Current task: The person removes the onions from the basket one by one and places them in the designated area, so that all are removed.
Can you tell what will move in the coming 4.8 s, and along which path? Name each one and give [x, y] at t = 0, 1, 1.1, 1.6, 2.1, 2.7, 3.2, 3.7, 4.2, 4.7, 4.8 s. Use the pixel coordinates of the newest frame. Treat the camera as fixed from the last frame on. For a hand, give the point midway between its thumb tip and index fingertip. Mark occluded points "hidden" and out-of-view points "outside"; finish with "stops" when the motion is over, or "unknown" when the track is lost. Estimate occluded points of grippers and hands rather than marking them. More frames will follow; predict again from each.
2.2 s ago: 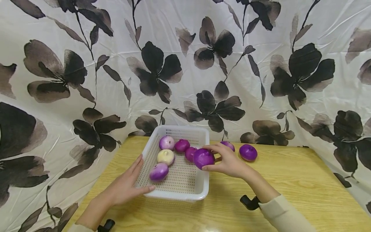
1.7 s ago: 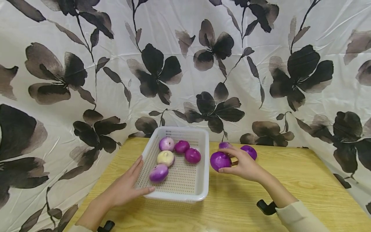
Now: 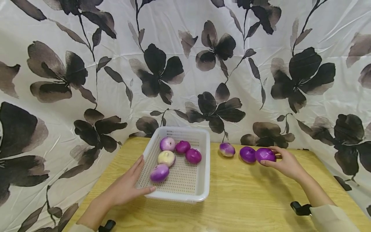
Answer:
right hand: [258, 153] [262, 152] [262, 152] [262, 152] [262, 153] [264, 154] [267, 160] [267, 164] [248, 165] [226, 165] [224, 165]

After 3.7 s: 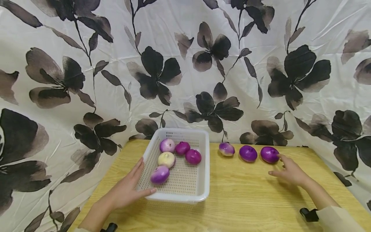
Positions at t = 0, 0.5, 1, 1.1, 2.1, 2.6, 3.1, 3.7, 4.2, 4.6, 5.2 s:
right hand: [267, 162] [248, 163] [226, 164] [223, 164] [188, 171] [172, 175] [161, 170] [153, 170] [155, 173] [154, 177] [152, 177]

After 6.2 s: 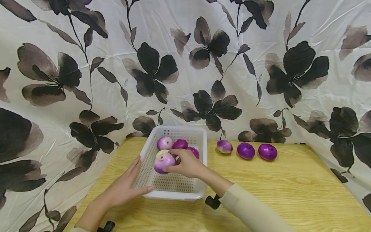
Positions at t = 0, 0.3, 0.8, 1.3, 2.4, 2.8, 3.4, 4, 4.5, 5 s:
light purple onion: [165, 164] [172, 158] [188, 154] [199, 154] [214, 151] [219, 153] [224, 162] stops
right hand: [160, 160] [167, 156] [183, 151] [195, 151] [210, 148] [216, 149] [219, 160] [219, 162] [221, 158] [222, 158]

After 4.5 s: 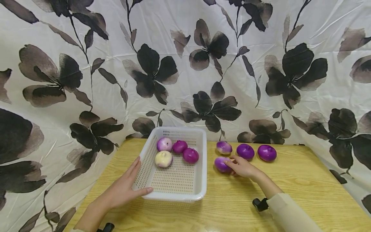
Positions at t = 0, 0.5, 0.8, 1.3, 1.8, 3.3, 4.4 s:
right hand: [221, 159] [221, 159] [222, 158] [225, 159] [223, 157] [186, 149] [183, 157]

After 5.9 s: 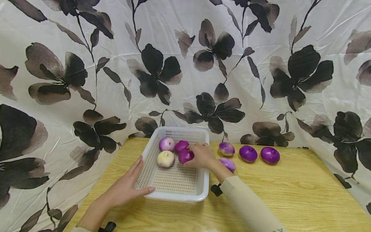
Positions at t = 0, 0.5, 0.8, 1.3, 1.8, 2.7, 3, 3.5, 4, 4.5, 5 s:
magenta onion: [187, 156] [187, 151] [187, 148] [191, 150] [199, 152] [218, 159] [224, 160] [239, 162] [250, 165] [251, 169] [252, 169]
right hand: [180, 156] [180, 151] [181, 147] [184, 148] [192, 151] [210, 158] [216, 159] [232, 160] [243, 164] [244, 168] [244, 167]

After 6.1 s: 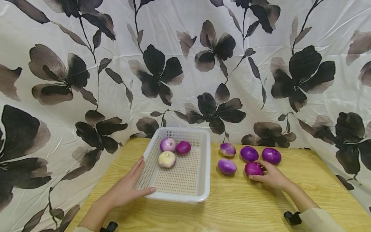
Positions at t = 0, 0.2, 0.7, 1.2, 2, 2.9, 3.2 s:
right hand: [245, 168] [245, 168] [246, 168] [247, 163] [217, 152] [191, 149] [187, 147]

